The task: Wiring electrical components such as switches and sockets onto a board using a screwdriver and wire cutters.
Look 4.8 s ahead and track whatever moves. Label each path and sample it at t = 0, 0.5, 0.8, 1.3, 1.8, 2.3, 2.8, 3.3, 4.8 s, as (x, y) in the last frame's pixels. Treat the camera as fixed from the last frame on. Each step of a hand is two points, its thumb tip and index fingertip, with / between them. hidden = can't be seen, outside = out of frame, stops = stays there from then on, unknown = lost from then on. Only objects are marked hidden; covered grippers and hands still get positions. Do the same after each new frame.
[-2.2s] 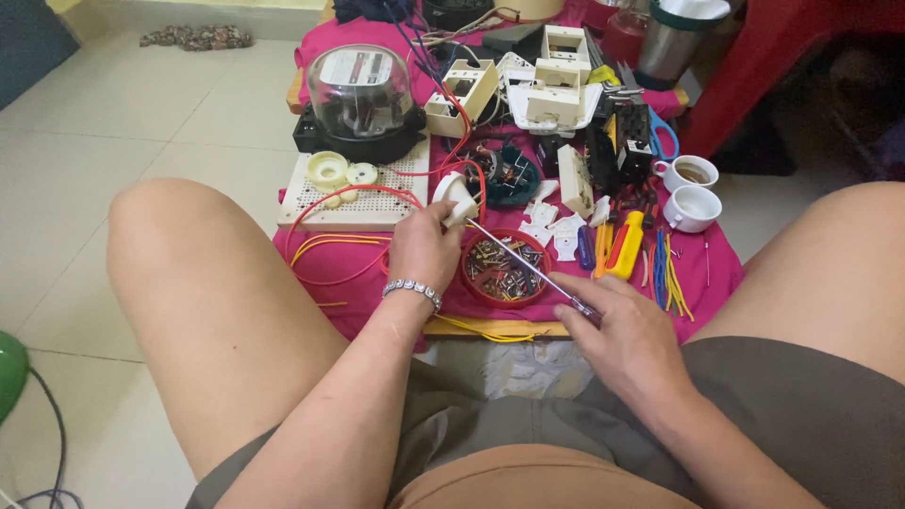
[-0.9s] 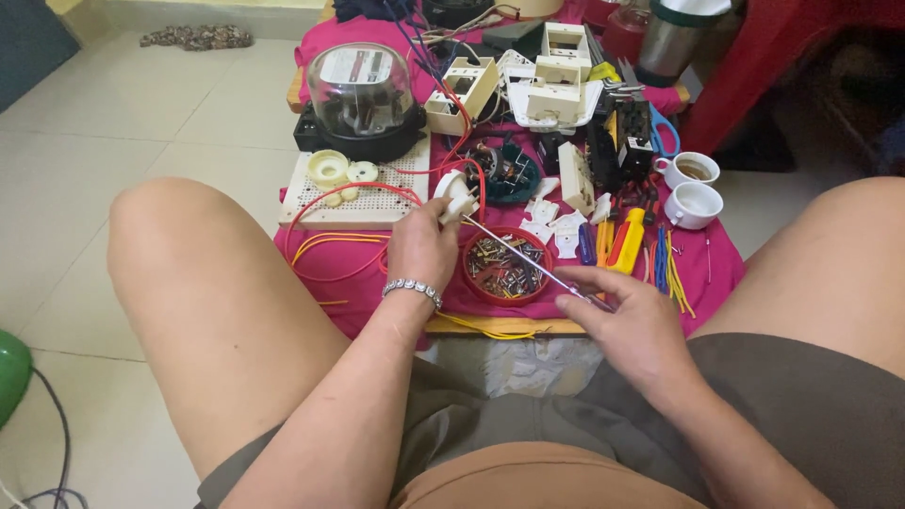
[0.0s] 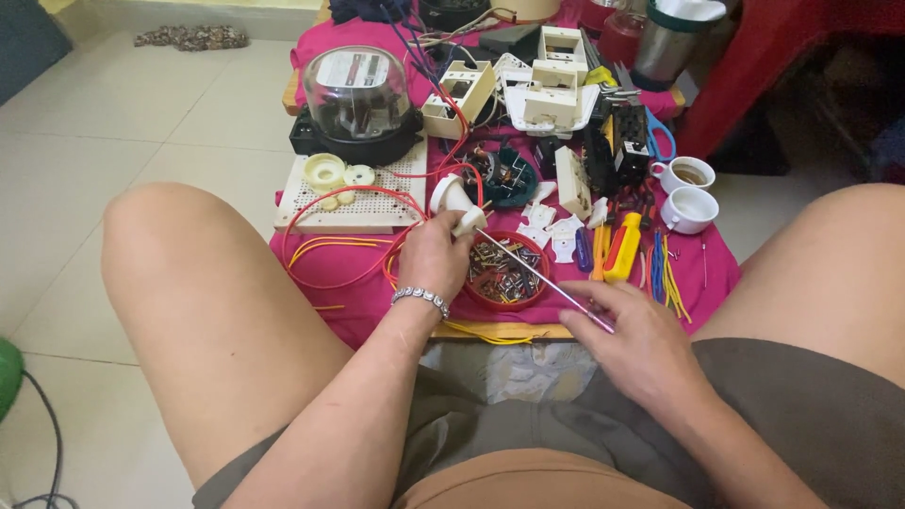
long red-handled screwdriver: (575, 304) (565, 310) (566, 320) (559, 323) (579, 307) (578, 307) (543, 272) (531, 274) (573, 326)
white two-pin plug body: (471, 221) (475, 221) (485, 224) (488, 227) (487, 226) (487, 229) stops
left hand: (469, 238)/(467, 219) (472, 237)/(473, 218) (478, 240)/(477, 220) (479, 240)/(487, 224) (480, 241)/(488, 224) (480, 244)/(488, 227) (481, 248)/(486, 230) (484, 253)/(489, 235) (499, 252)/(486, 237)
right hand: (569, 322)/(563, 289) (578, 311)/(564, 314) (561, 318)/(548, 339) (550, 319)/(551, 321) (554, 291)/(553, 298) (554, 284)/(549, 292) (548, 288)/(545, 287) (546, 280)/(536, 289) (543, 285)/(535, 283)

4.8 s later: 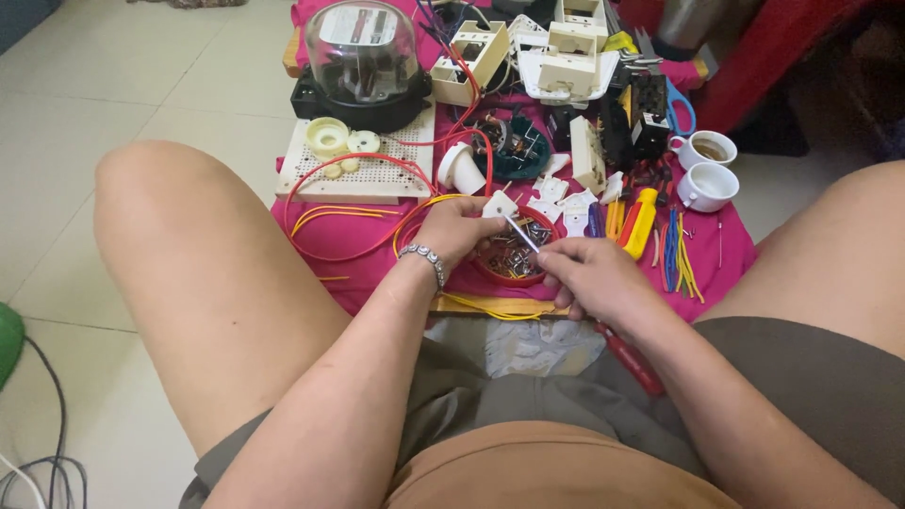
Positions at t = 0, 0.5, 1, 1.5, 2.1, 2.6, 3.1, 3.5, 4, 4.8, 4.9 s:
long red-handled screwdriver: (580, 301) (579, 302) (578, 305) (580, 307) (583, 311) (582, 316) (586, 313) (586, 313) (588, 305) (593, 321) (595, 321)
white two-pin plug body: (499, 206) (498, 209) (498, 212) (499, 212) (504, 211) (505, 216) (504, 216) (504, 214) (506, 211) (511, 220) (513, 221)
right hand: (551, 259)/(542, 257) (547, 259)/(539, 259) (544, 262)/(537, 262) (545, 261)/(537, 264) (546, 261)/(534, 273) (541, 262)/(533, 270) (542, 269)/(543, 259) (542, 268)/(539, 257) (549, 256)/(544, 252) (543, 276)/(544, 266) (540, 274)/(544, 266)

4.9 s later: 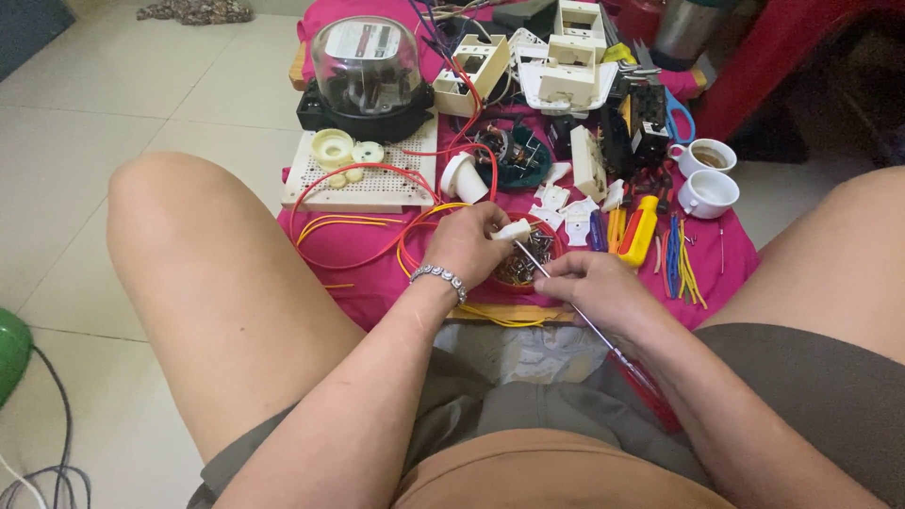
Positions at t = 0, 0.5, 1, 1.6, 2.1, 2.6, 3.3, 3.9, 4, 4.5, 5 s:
long red-handled screwdriver: (595, 331) (590, 335) (591, 327) (588, 322) (587, 300) (591, 274) (586, 315) (586, 330) (587, 331) (592, 331) (594, 332)
white two-pin plug body: (513, 230) (515, 232) (508, 220) (507, 222) (509, 214) (536, 226) (507, 216) (513, 227) (513, 228) (518, 228) (509, 225)
left hand: (505, 248)/(507, 232) (513, 253)/(505, 235) (504, 221)/(498, 224) (496, 221)/(494, 231) (505, 235)/(504, 214) (517, 232)/(536, 211) (512, 239)/(502, 205) (510, 251)/(511, 217) (510, 250)/(513, 217) (514, 250)/(520, 218) (510, 245)/(502, 221)
right hand: (540, 284)/(544, 275) (539, 277)/(539, 275) (545, 264)/(544, 264) (549, 251)/(541, 258) (572, 242)/(562, 231) (542, 223)/(545, 227) (548, 245)/(529, 257) (543, 258)/(525, 259) (543, 260)/(526, 259) (545, 258)/(525, 256) (553, 255)/(534, 256)

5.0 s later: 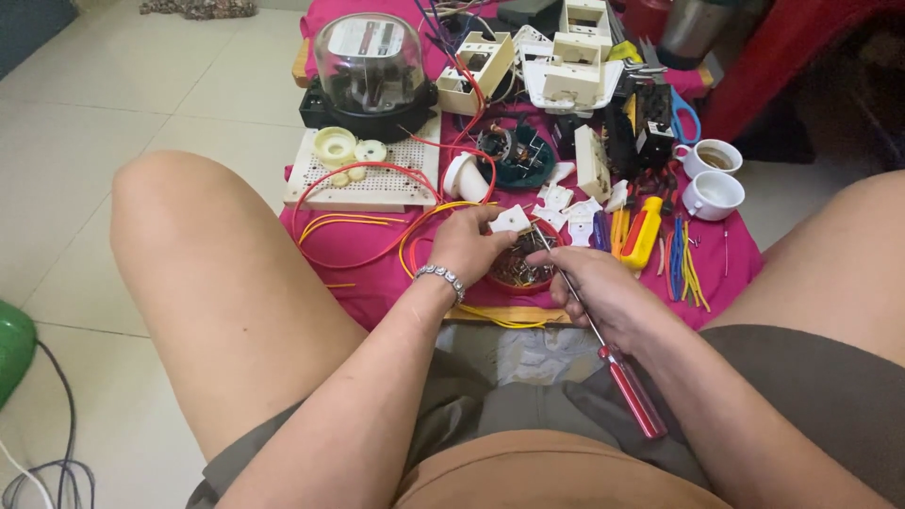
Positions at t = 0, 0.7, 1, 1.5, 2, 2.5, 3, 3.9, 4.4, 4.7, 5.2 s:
long red-handled screwdriver: (595, 328) (589, 318) (587, 250) (577, 263) (577, 263) (577, 263) (577, 263) (577, 263) (577, 263) (577, 263) (575, 250)
small orange screwdriver: (617, 235) (617, 235) (613, 241) (609, 249) (578, 229) (531, 239) (556, 262) (588, 263) (596, 226) hidden hidden
white two-pin plug body: (511, 221) (508, 199) (503, 199) (503, 197) (508, 201) (511, 203) (520, 210) (509, 209) (514, 219) (495, 195) (470, 180)
left hand: (512, 241)/(504, 216) (495, 201)/(498, 201) (491, 198)/(494, 201) (489, 196)/(492, 203) (497, 200)/(497, 206) (501, 205)/(503, 207) (520, 219)/(518, 207) (504, 212)/(500, 210) (508, 221)/(506, 217) (488, 196)/(486, 198) (472, 187)/(456, 181)
right hand: (555, 251)/(536, 252) (559, 247)/(550, 236) (576, 226)/(572, 203) (614, 234)/(626, 210) (589, 211)/(580, 197) (532, 234)/(526, 219) (535, 234)/(530, 230) (560, 230)/(563, 232) (598, 234)/(597, 199) (585, 234)/(581, 220) (573, 258)/(584, 250)

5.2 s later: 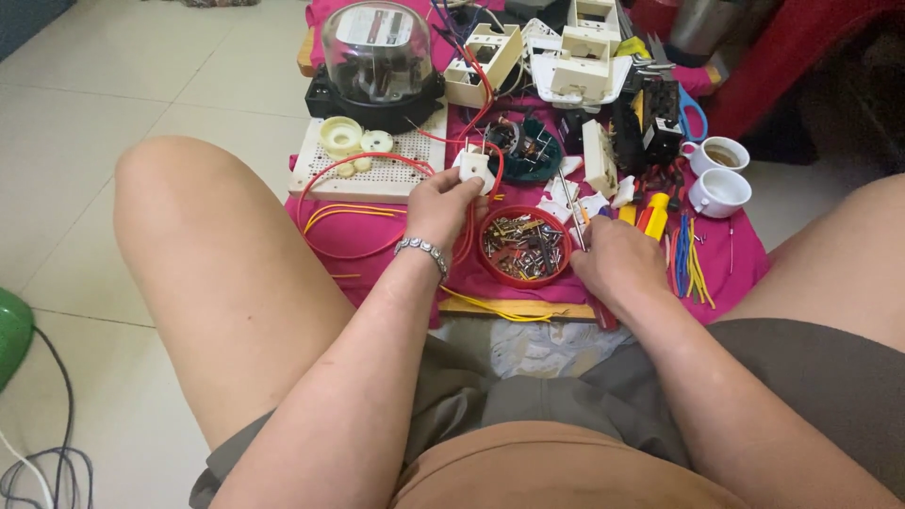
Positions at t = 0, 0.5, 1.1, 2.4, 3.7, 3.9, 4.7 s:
long red-handled screwdriver: (581, 243) (585, 214) (580, 208) (591, 213) (574, 226) stops
small orange screwdriver: hidden hidden hidden hidden (606, 211) (606, 212) (532, 217)
white two-pin plug body: (475, 171) (547, 196) (546, 202) (488, 188) (489, 193) (489, 194) (498, 183)
white plug cover half: hidden (557, 182) (552, 195) (579, 240) (585, 234) stops
left hand: (477, 179)/(461, 172) (535, 216)/(532, 196) (537, 213)/(533, 200) (489, 188)/(481, 186) (495, 199)/(490, 196) (496, 199)/(490, 195) (487, 174)/(492, 188)
right hand: (578, 252)/(589, 244) (559, 187)/(554, 213) (549, 201)/(552, 219) (590, 205)/(585, 197) (587, 231)/(589, 231) (588, 235)/(590, 229) (539, 222)/(525, 203)

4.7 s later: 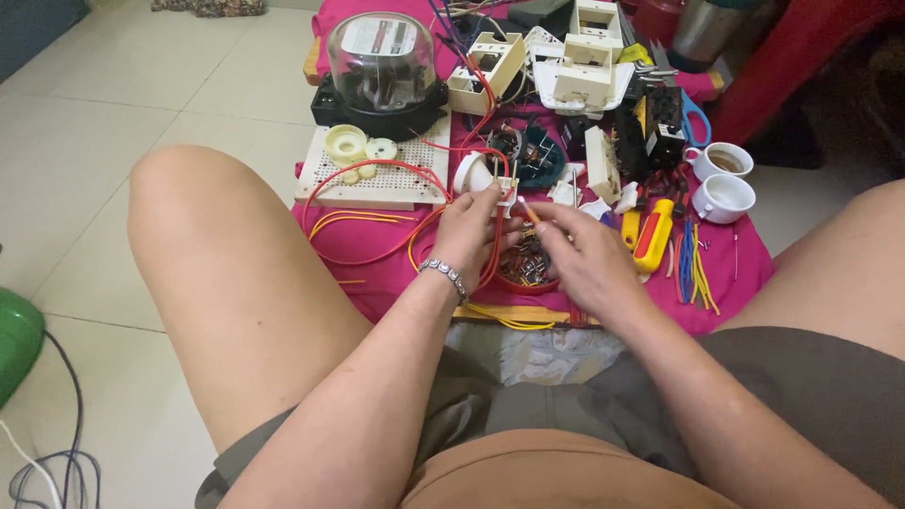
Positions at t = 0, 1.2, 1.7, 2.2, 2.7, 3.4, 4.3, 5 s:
small orange screwdriver: (539, 226) (515, 246) (516, 242) (510, 241) (562, 224) (557, 266) (574, 262) (639, 223)
white two-pin plug body: (505, 192) (493, 207) (492, 201) (480, 204) (468, 207) (515, 211) (537, 223) (614, 222)
left hand: (495, 184)/(498, 197) (509, 190)/(511, 202) (500, 186)/(512, 194) (481, 196)/(502, 199) (473, 193)/(462, 185) (527, 206)/(523, 195) (520, 208)/(515, 197) (493, 202)/(485, 196)
right hand: (546, 232)/(532, 212) (526, 251)/(497, 220) (528, 251)/(500, 219) (519, 251)/(490, 222) (568, 229)/(547, 197) (527, 233)/(520, 236) (549, 224)/(546, 226) (625, 228)/(623, 213)

